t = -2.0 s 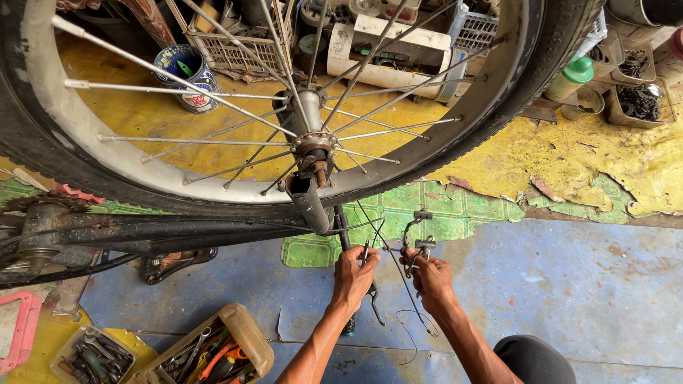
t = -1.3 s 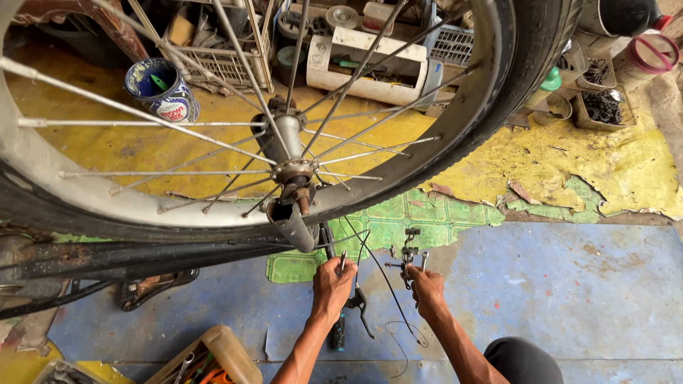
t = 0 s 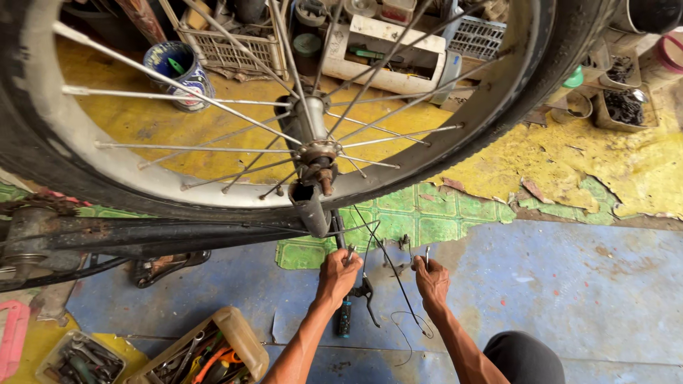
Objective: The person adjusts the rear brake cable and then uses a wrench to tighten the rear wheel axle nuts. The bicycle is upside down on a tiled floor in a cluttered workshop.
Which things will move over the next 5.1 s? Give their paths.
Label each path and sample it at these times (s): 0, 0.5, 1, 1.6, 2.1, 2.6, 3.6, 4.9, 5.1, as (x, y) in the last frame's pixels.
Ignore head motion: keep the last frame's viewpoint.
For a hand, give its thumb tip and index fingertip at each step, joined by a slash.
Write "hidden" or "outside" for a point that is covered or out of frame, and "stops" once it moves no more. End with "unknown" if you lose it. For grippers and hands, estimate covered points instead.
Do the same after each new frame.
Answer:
short silver wrench: (349, 254) (356, 259) (359, 269) (343, 273) (333, 267) (325, 261) outside hidden hidden
long silver combination wrench: (427, 257) (398, 253) (372, 268) (349, 270) (341, 269) (336, 263) outside hidden hidden
left hand: (360, 260)/(357, 263) (367, 264)/(364, 268) (364, 274)/(356, 281) (343, 268)/(338, 279) (335, 269)/(334, 278) (326, 261)/(324, 265) outside unknown
right hand: (417, 256)/(416, 263) (399, 255)/(395, 263) (374, 272)/(370, 283) (347, 273)/(343, 279) (339, 278)/(335, 279) (329, 271)/(326, 275) outside unknown

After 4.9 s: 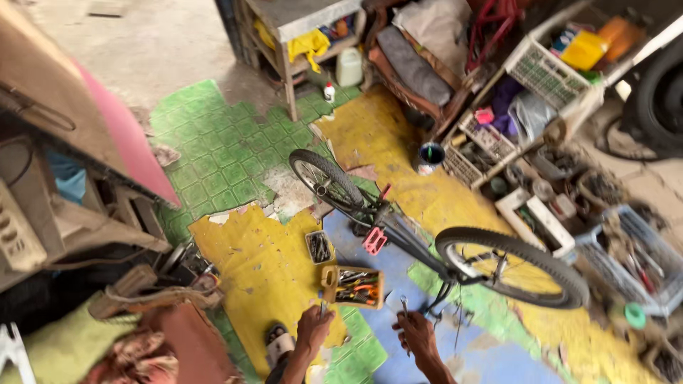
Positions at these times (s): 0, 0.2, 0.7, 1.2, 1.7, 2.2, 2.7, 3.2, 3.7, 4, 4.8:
short silver wrench: (322, 308) (267, 290) (252, 247) (283, 173) (276, 115) (292, 117) (305, 103) (316, 146) (331, 164) stops
long silver combination wrench: (404, 306) (351, 293) (347, 264) (356, 210) (316, 182) (327, 184) (314, 136) (320, 159) (330, 164) (338, 173) (333, 178)
left hand: (339, 308)/(331, 318) (286, 289)/(275, 299) (266, 250)/(254, 258) (296, 177)/(287, 182) (278, 123)/(277, 118) (294, 123)/(294, 120) (305, 108)/(307, 108) (319, 146)/(317, 149) (331, 161)/(331, 164) (331, 167)/(329, 170) (327, 164)/(324, 169)
right hand: (394, 311)/(391, 315) (343, 294)/(341, 299) (335, 267)/(335, 270) (345, 205)/(345, 210) (310, 173)/(305, 180) (325, 176)/(319, 181) (318, 131)/(319, 139) (321, 156)/(323, 160) (330, 162)/(336, 164) (338, 171)/(341, 170) (333, 179)/(336, 177)

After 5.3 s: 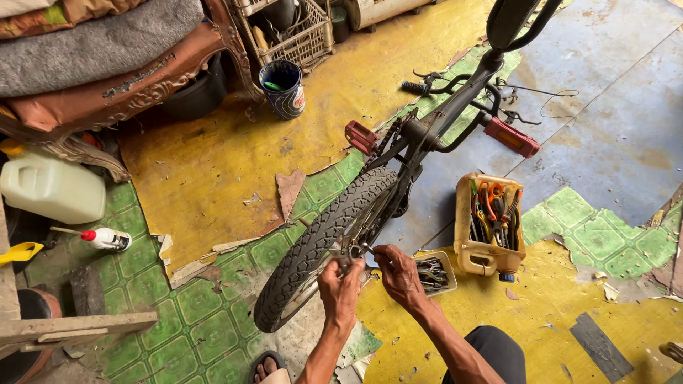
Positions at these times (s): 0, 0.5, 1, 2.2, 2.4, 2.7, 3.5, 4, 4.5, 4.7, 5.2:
short silver wrench: (346, 263) (342, 255) (347, 256) (338, 256) (341, 255) (341, 256) (331, 266) (344, 258) stops
long silver combination wrench: (370, 250) (367, 246) (370, 240) (377, 241) (381, 247) (369, 258) (365, 242) (369, 239) (372, 234) (369, 236) (365, 236)
left hand: (361, 260)/(356, 271) (348, 255)/(345, 246) (354, 254)/(351, 240) (350, 253)/(345, 244) (351, 256)/(347, 242) (352, 255)/(347, 241) (346, 258)/(341, 252) (353, 257)/(349, 238) stops
right hand: (373, 250)/(371, 246) (368, 243)/(369, 239) (368, 239)/(379, 237) (380, 238)/(378, 234) (383, 244)/(387, 247) (367, 251)/(363, 259) (373, 242)/(372, 237) (376, 238)/(374, 230) (368, 234)/(383, 234) (369, 233)/(385, 239) (376, 229)/(382, 234)

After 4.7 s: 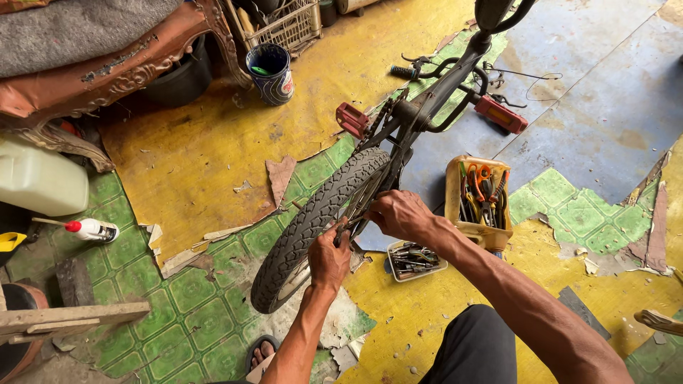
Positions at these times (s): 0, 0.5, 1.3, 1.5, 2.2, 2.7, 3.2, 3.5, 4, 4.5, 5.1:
long silver combination wrench: (363, 217) (359, 218) (384, 222) (399, 209) (383, 211) (349, 257) (389, 218) (384, 213) (383, 254) (386, 214) (382, 211)
left hand: (347, 232)/(342, 216) (347, 233)/(345, 220) (346, 237)/(341, 225) (345, 234)/(341, 224) (345, 235)/(342, 221) (346, 237)/(345, 226) (347, 235)/(342, 223) (348, 235)/(345, 239) (346, 237)/(344, 227) stops
right hand: (363, 213)/(378, 220) (369, 210)/(375, 215) (388, 227)/(390, 228) (387, 219)/(385, 223) (375, 206)/(374, 207) (348, 252)/(344, 243) (381, 214)/(378, 217) (373, 212)/(371, 214) (368, 239)/(364, 235) (379, 212)/(375, 215) (374, 212)/(371, 214)

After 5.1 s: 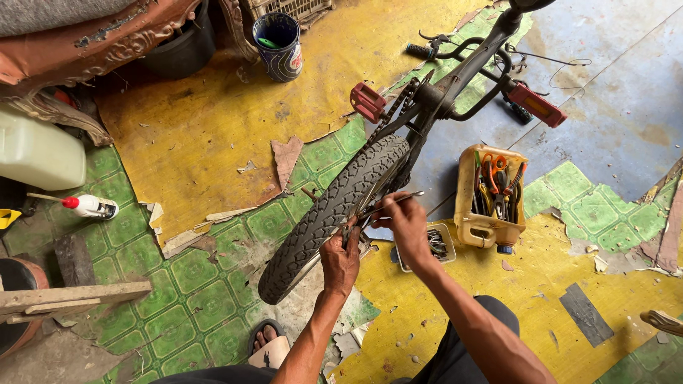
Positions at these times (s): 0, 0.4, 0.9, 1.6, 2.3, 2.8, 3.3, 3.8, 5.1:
long silver combination wrench: (396, 202) (369, 255) (401, 205) (366, 252) (394, 202) (398, 204) (371, 258) (403, 203) (401, 204)
right hand: (387, 202)/(384, 203) (370, 251)/(360, 241) (398, 201)/(393, 204) (371, 245)/(358, 239) (385, 206)/(380, 210) (394, 203)/(389, 205) (368, 240)/(363, 245) (401, 201)/(395, 204) (395, 201)/(389, 203)

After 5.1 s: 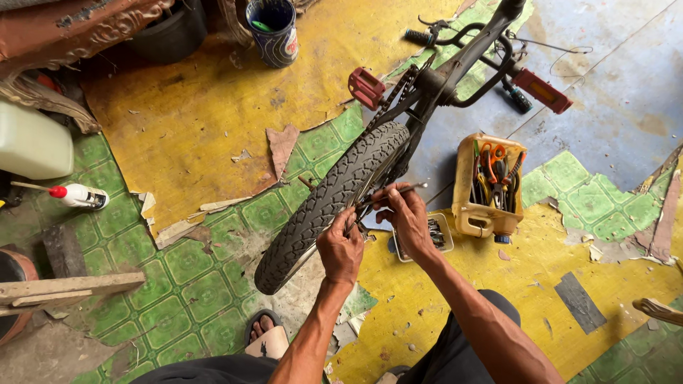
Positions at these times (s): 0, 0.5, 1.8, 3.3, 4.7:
long silver combination wrench: (400, 192) (378, 247) (399, 212) (363, 244) (403, 206)
right hand: (394, 190)/(387, 191) (365, 235)/(361, 234) (390, 210)/(386, 208) (369, 234)/(360, 231) (393, 204)/(388, 204)

